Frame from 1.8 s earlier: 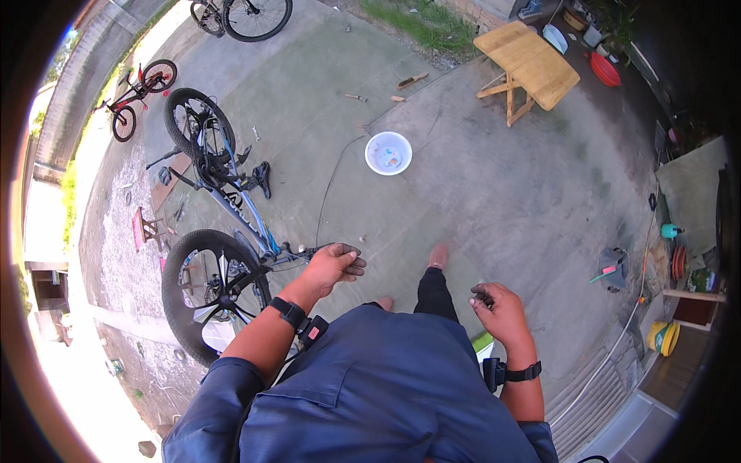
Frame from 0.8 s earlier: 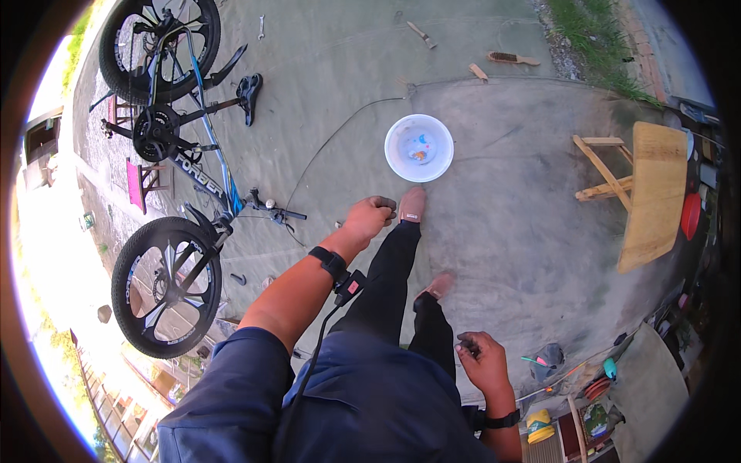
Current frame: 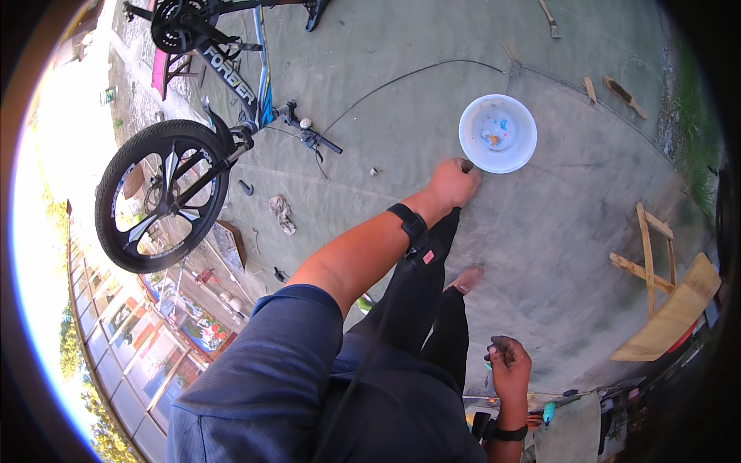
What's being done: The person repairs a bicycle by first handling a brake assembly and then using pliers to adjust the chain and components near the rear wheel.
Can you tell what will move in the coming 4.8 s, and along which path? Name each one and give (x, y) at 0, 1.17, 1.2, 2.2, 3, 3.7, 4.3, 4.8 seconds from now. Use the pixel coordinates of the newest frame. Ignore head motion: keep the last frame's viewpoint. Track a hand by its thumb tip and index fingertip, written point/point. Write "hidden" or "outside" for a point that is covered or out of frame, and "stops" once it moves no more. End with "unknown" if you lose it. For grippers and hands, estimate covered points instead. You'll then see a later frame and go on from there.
left hand: (471, 179)/(471, 170) (375, 375)/(382, 365) (372, 375)/(379, 366) (331, 372)/(336, 362) (276, 348)/(280, 340) (245, 338)/(251, 332) (229, 320)/(235, 314) (195, 288)/(201, 282)
right hand: (493, 350)/(494, 342) (437, 400)/(436, 392) (431, 400)/(430, 392) (328, 390)/(326, 383) (258, 343)/(257, 336) (217, 327)/(218, 321) (207, 312)/(209, 306) (185, 276)/(187, 269)

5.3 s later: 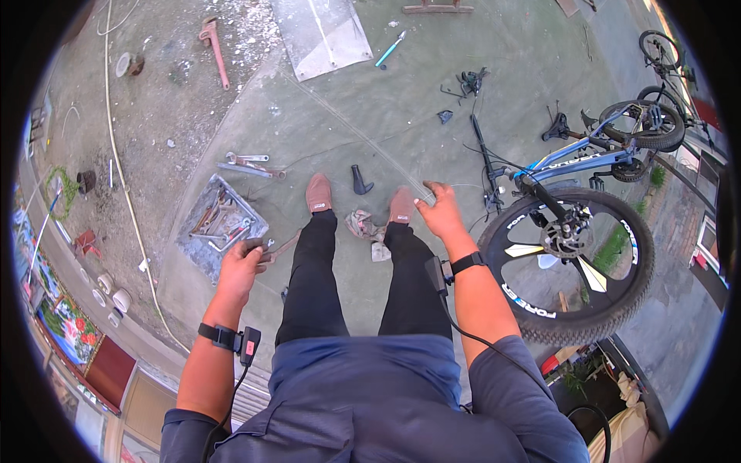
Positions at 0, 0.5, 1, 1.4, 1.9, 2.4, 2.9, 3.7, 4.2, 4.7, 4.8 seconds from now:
small black shifter cover: (445, 116) (445, 116) (449, 120) (397, 131) (381, 262) (434, 345) (471, 356) (516, 294) (554, 253) stops
left hand: (258, 249)/(261, 242) (258, 195)/(256, 196) (263, 174)/(261, 175) (313, 170)/(312, 166) (371, 281)/(375, 265) (452, 399)/(457, 383) (494, 403)/(495, 389) (535, 338)/(528, 330) (533, 337)/(526, 331) (547, 335)/(540, 328) (547, 336)/(540, 328)
right hand: (416, 202)/(427, 182) (427, 136)/(439, 127) (432, 130)/(441, 127) (404, 143)/(404, 137) (405, 301)/(416, 279) (461, 390)/(460, 378) (496, 403)/(494, 396) (544, 323)/(542, 323) (549, 300)/(546, 299) (527, 329)/(524, 329) (530, 331)/(527, 331)

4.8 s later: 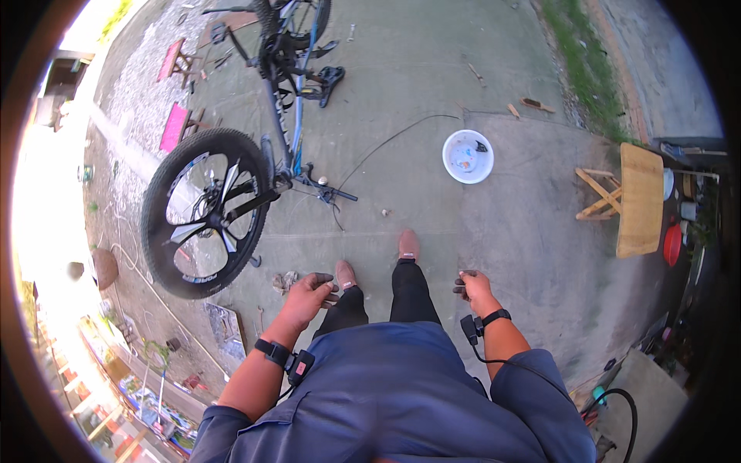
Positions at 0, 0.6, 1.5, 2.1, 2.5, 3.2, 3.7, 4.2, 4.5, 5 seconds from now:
left hand: (329, 283)/(332, 278) (241, 328)/(246, 320) (206, 331)/(212, 325) (169, 327)/(175, 324) (160, 303)/(166, 300) (153, 280)/(160, 276) (146, 287)/(152, 283) (141, 265)/(148, 261) (140, 230)/(147, 228) (144, 165)/(151, 165)
right hand: (461, 272)/(461, 273) (386, 287)/(390, 286) (324, 263)/(332, 262) (248, 271)/(253, 270) (264, 275)/(269, 266) (249, 298)/(254, 297) (231, 296)/(236, 296) (232, 294)/(237, 293) (229, 300)/(234, 302) (207, 266)/(212, 269)

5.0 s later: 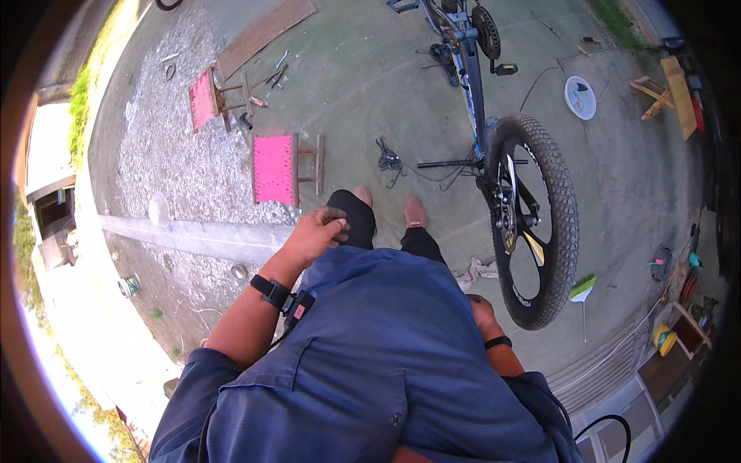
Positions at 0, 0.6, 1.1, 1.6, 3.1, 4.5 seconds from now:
black brake lever and shifter assembly: (388, 159) (388, 159) (388, 159) (388, 159) (360, 168) (383, 183)
left hand: (341, 220)/(343, 216) (318, 112)/(322, 115) (336, 127)/(339, 129) (375, 129)/(376, 131) (393, 121)/(402, 121) (393, 135)/(401, 133)
right hand: (465, 296)/(463, 297) (394, 239)/(395, 239) (386, 225)/(385, 225) (392, 188)/(391, 188) (376, 168)/(376, 169) (401, 185)/(399, 187)

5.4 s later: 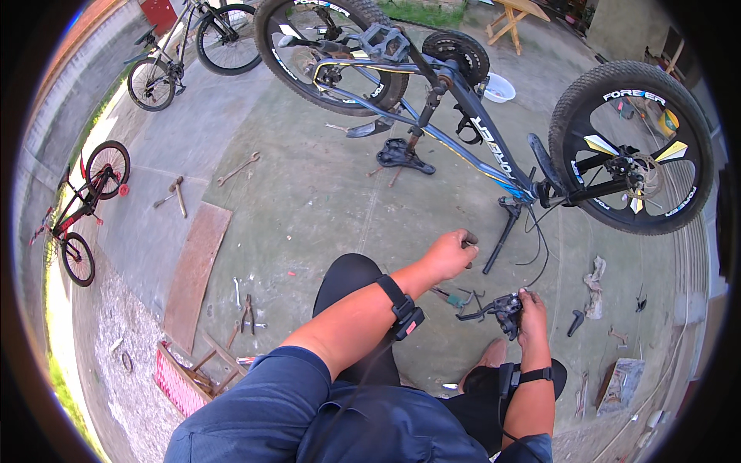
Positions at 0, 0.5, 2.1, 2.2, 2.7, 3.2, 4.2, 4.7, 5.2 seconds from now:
left hand: (476, 250)/(475, 243) (473, 252)/(471, 244) (470, 251)/(468, 243) (470, 250)/(468, 243) (472, 251)/(469, 243) (471, 250)/(468, 243) (471, 238)/(469, 229) stops

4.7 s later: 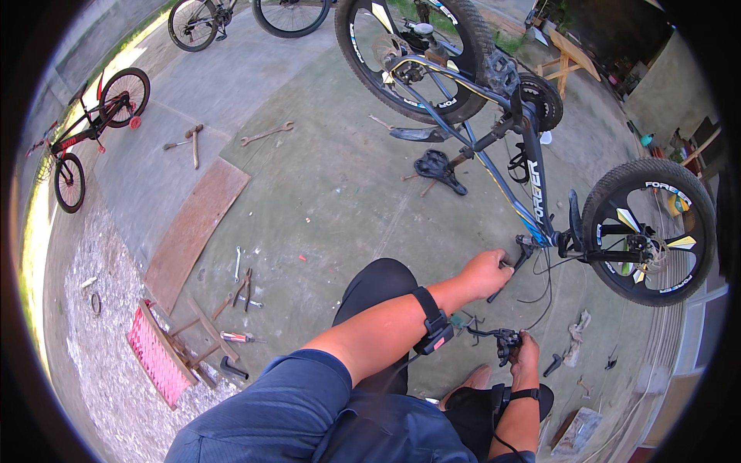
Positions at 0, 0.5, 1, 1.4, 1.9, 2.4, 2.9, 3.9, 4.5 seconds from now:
black brake lever and shifter assembly: (506, 343) (507, 343) (509, 341) (513, 345) (512, 345) (496, 348) (462, 340) (473, 326) (474, 323)
left hand: (510, 270)/(507, 264) (507, 272)/(503, 263) (505, 272)/(504, 264) (509, 274)/(503, 270) (509, 239)/(492, 205) (501, 233)/(485, 213) (493, 232)/(478, 215) (490, 225)/(477, 211) (393, 169)/(385, 157)
right hand: (524, 330)/(519, 333) (523, 332)/(519, 336) (525, 329)/(520, 332) (528, 331)/(520, 335) (528, 330)/(520, 336) (514, 334)/(507, 337) (474, 331)/(473, 334) (456, 340)/(456, 339) (525, 316)/(525, 312)

